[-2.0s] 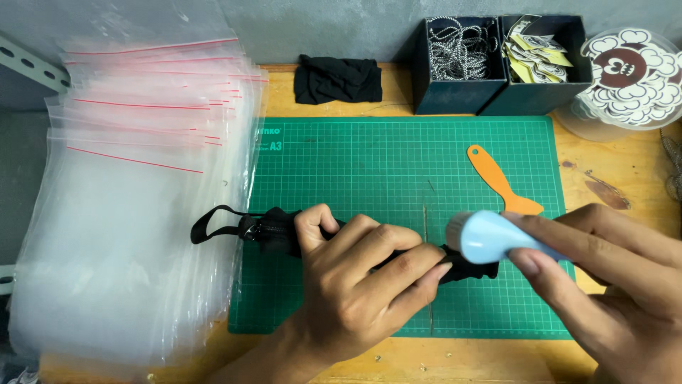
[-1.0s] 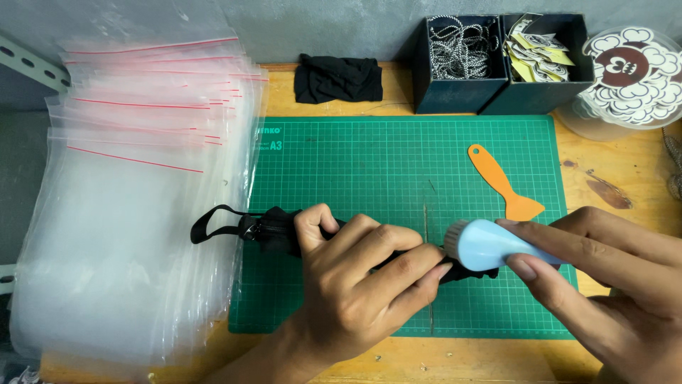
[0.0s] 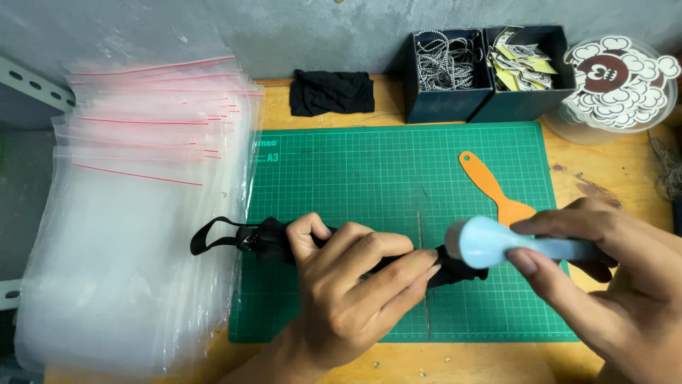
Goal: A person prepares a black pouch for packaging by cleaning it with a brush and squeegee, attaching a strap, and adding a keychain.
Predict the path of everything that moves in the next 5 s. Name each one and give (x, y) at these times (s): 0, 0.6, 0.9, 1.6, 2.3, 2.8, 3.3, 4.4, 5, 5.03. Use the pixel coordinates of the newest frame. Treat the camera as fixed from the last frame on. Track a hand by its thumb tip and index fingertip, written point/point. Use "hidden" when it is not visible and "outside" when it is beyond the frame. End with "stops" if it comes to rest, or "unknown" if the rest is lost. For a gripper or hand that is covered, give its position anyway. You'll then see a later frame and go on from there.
black zip pouch with red and white print: (364, 254) (361, 253) (362, 253) (365, 251) (379, 245) (390, 211) (387, 222) (366, 178) (369, 187) (367, 187)
light blue brush: (517, 245) (474, 234) (467, 241) (529, 155) (451, 188) stops
left hand: (430, 255)/(434, 255) (424, 237)/(421, 245) (420, 236)/(415, 251) (430, 251)/(427, 251) (401, 251)/(406, 223) (307, 194)/(278, 171) (299, 192)/(277, 192) (300, 183)/(269, 144) (337, 258)/(329, 250) (337, 258)/(329, 251)
right hand: (515, 257)/(523, 225) (470, 242)/(487, 226) (469, 251)/(475, 228) (528, 157)/(535, 148) (446, 218)/(449, 221) (472, 167)/(464, 173) (285, 195)/(295, 177) (490, 173)/(495, 190) (478, 182)/(483, 196) (478, 180)/(487, 190)

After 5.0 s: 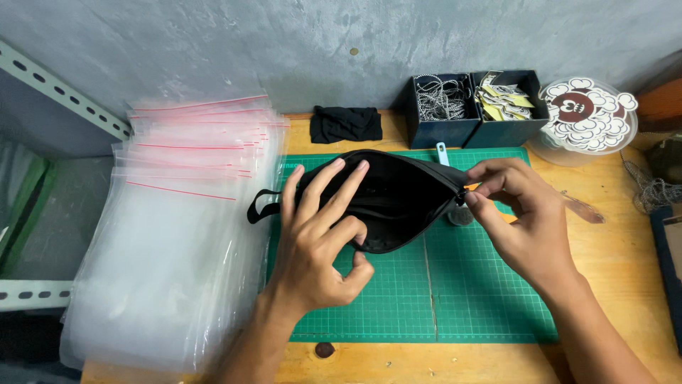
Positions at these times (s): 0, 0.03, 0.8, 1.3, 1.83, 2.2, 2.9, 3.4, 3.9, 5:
black zip pouch with red and white print: (382, 201) (380, 201) (374, 177) (369, 277) (367, 323) (377, 255) (380, 267) stops
black shoulder strap with clips: hidden hidden hidden (385, 113) (467, 178) (489, 178) (458, 161) (402, 144) (429, 182) (458, 201)
left hand: (357, 255)/(351, 246) (358, 255)/(351, 247) (351, 234)/(356, 227) (319, 189)/(318, 169) (379, 251)/(362, 237) (327, 205)/(300, 234) (359, 207)/(350, 194) (336, 182)/(343, 178) (340, 186)/(348, 196) (305, 192)/(299, 192)
right hand: (472, 194)/(478, 205) (472, 191)/(480, 199) (364, 208)/(359, 200) (397, 123)/(375, 133) (450, 187)/(461, 186) (481, 188)/(470, 169) (428, 172)/(437, 162) (392, 167)/(401, 167) (359, 199)/(349, 174) (366, 171)/(358, 168)

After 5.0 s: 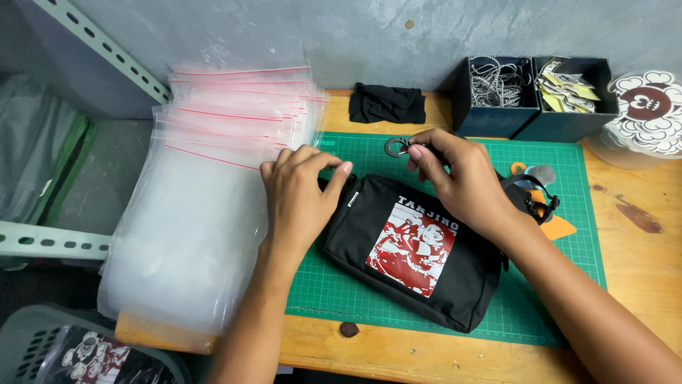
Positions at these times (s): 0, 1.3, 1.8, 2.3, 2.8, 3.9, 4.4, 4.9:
black zip pouch with red and white print: (413, 252) (410, 256) (412, 258) (414, 260) (411, 262) (430, 261) (428, 272) (428, 274)
black shoulder strap with clips: (511, 192) (495, 184) (495, 185) (499, 185) (498, 186) (513, 176) (456, 145) (470, 145)
left hand: (347, 169)/(339, 168) (369, 178)/(352, 143) (370, 177)/(370, 163) (375, 182)/(370, 167) (374, 179)/(369, 173) (377, 183)/(379, 159) (369, 180)/(360, 176) (345, 160)/(354, 152)
right hand: (413, 152)/(404, 148) (370, 158)/(373, 152) (378, 169)/(380, 157) (387, 168)/(372, 148) (388, 168)/(373, 157) (407, 156)/(397, 151) (436, 148)/(422, 138) (475, 136)/(455, 129)

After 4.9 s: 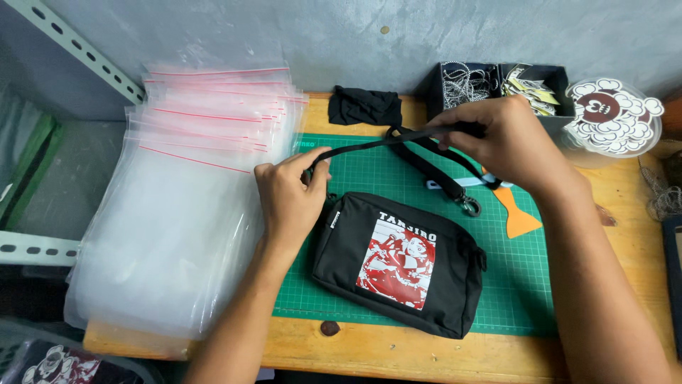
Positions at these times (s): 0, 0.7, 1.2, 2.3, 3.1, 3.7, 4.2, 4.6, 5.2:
black shoulder strap with clips: (442, 144) (503, 103) (509, 83) (516, 239) (532, 243) (517, 235) (510, 113) (502, 108) (445, 158)
left hand: (324, 159)/(333, 151) (308, 164)/(324, 145) (332, 160)/(338, 148) (346, 176)/(338, 113) (356, 174)/(364, 176) (353, 171)/(364, 169) (317, 156)/(326, 159) (329, 178)/(328, 158) (427, 132)/(426, 107)
right hand: (447, 136)/(428, 129) (530, 92)/(523, 57) (540, 59)/(524, 46) (359, 176)/(350, 140) (376, 178)/(375, 165) (373, 169)/(367, 166) (497, 91)/(485, 81) (503, 105)/(491, 79) (437, 131)/(436, 111)

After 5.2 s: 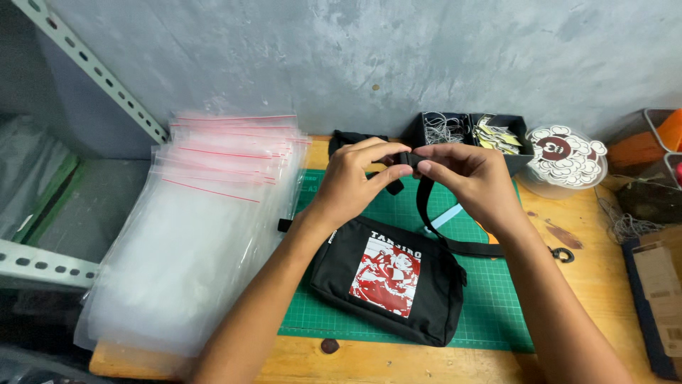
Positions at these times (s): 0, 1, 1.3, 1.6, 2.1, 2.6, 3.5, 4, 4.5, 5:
black shoulder strap with clips: (426, 187) (447, 169) (431, 204) (442, 211) (427, 208) (455, 189) (455, 189) (443, 207) (435, 201) (462, 184)
left hand: (410, 166)/(409, 147) (353, 156)/(353, 143) (368, 172)/(370, 161) (387, 193)/(385, 178) (368, 187)/(367, 175) (355, 202)/(358, 190) (362, 194)/(363, 186) (346, 198)/(347, 183) (332, 186)/(336, 176) (318, 186)/(321, 186)
right hand: (419, 166)/(418, 150) (518, 154)/(491, 134) (441, 179)/(446, 157) (396, 193)/(395, 196) (419, 173)/(417, 186) (372, 180)/(367, 176) (367, 179)/(363, 180) (378, 181)/(374, 198) (435, 207)/(433, 214) (523, 179)/(521, 200)

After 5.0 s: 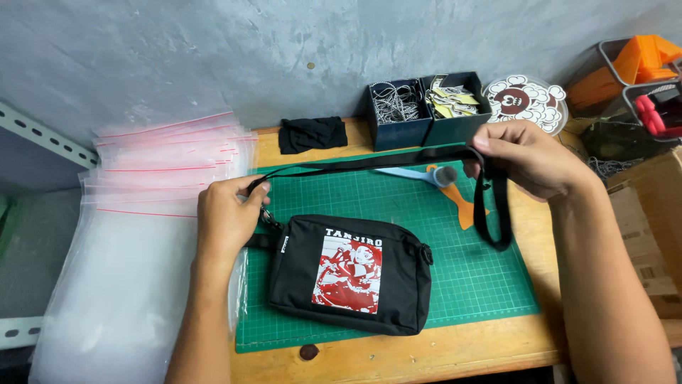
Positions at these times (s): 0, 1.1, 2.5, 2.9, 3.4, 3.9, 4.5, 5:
black zip pouch with red and white print: (350, 274) (350, 274) (350, 274) (350, 274) (350, 274) (349, 252) (348, 245) (344, 243)
black shoulder strap with clips: (416, 158) (469, 124) (387, 154) (391, 155) (379, 162) (376, 165) (368, 162) (361, 161)
left hand: (265, 185)/(269, 184) (255, 180)/(261, 181) (451, 190)/(446, 182) (447, 183)/(457, 197) (417, 259)/(410, 230) (413, 236)/(419, 228) (409, 219)/(408, 220) (404, 221)/(402, 213)
right hand: (476, 142)/(478, 165) outside (456, 160)/(453, 141) (449, 162)/(446, 148) (443, 186)/(436, 171) (432, 205)/(418, 193) (410, 203)/(398, 183) (418, 183)/(413, 169)

